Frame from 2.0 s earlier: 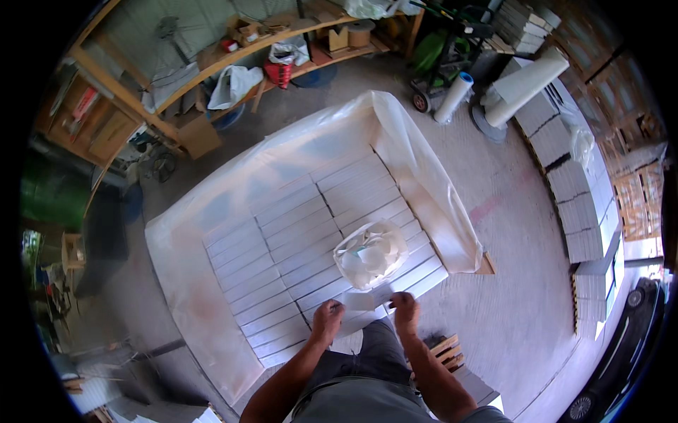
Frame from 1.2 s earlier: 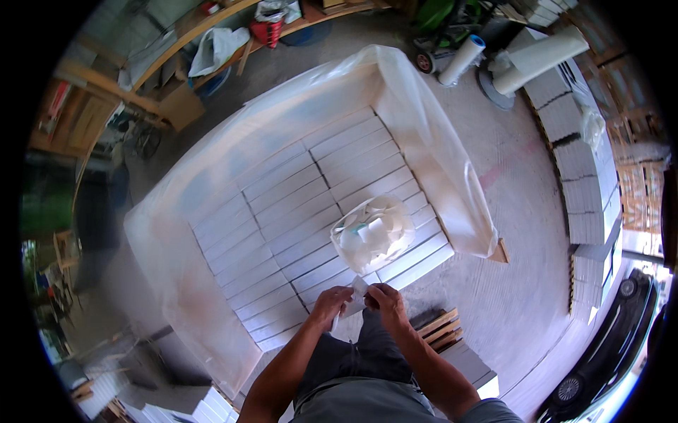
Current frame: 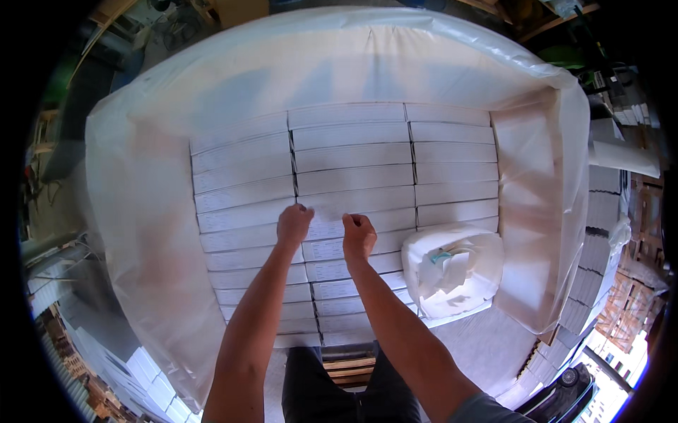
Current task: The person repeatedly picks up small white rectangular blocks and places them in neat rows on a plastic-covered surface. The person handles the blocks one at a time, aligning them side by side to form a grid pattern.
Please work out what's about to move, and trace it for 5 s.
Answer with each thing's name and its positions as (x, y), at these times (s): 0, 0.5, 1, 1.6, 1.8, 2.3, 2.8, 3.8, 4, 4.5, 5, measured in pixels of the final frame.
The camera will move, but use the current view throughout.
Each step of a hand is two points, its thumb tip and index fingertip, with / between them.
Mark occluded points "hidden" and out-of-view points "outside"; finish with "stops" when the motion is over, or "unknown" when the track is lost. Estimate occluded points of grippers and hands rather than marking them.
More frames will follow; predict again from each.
white printed label: (327, 220) (326, 206) (324, 207) (324, 206) (324, 206) hidden hidden hidden hidden hidden hidden
bunch of white labels: hidden hidden hidden hidden hidden (323, 371) (338, 407) outside (360, 416) outside outside
left hand: (312, 211)/(308, 215) (310, 203)/(304, 206) (308, 205)/(291, 208) (305, 225)/(300, 206) (304, 231)/(295, 220) (323, 322)/(344, 337) (345, 372)/(374, 385) (367, 416)/(381, 397) (365, 396)/(395, 396) (362, 415)/(399, 411) outside
right hand: (348, 216)/(350, 218) (343, 210)/(344, 214) (341, 210)/(347, 214) (358, 190)/(355, 187) (359, 212)/(358, 209) (334, 353)/(334, 342) (359, 399)/(358, 390) unknown

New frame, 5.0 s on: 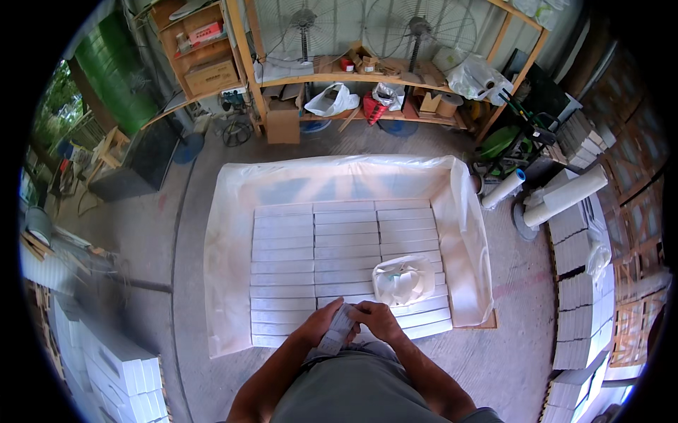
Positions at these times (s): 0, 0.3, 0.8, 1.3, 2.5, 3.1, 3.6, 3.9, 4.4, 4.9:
white printed label: hidden (349, 313) (356, 310) (353, 315) (351, 320) (347, 317) (353, 321) (357, 325) (374, 322) (432, 303)
left hand: (340, 299)/(357, 318) (339, 299)/(359, 317) (342, 302)/(351, 310) (347, 311)/(352, 312) (352, 318)/(350, 319) (347, 313)/(347, 315) (354, 319)/(349, 321) (356, 320)/(351, 321) (371, 311)/(372, 311) (383, 291)/(379, 294)
right hand: (351, 312)/(353, 314) (361, 304)/(359, 301) (370, 299)/(366, 302) (371, 305)/(360, 307) (361, 316)/(363, 311) (360, 313)/(364, 309) (364, 314)/(367, 311) (364, 315)/(366, 313) (376, 311)/(378, 311) (441, 310)/(436, 311)

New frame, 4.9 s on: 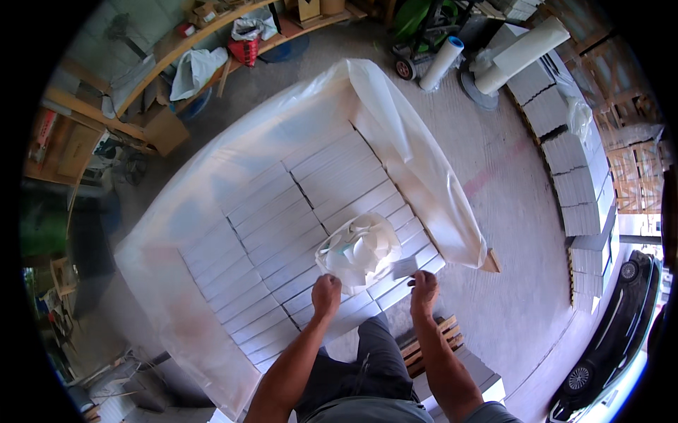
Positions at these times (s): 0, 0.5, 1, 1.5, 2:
white printed label: (404, 268) (364, 289) (320, 292) (273, 250) (263, 238)
left hand: (338, 280)/(336, 282) (354, 290)/(350, 298) (309, 302)/(313, 304) (260, 255)/(261, 258) (252, 240)/(251, 242)
right hand: (418, 273)/(414, 274) (374, 287)/(378, 285) (331, 284)/(333, 286) (285, 245)/(289, 246) (273, 235)/(277, 236)

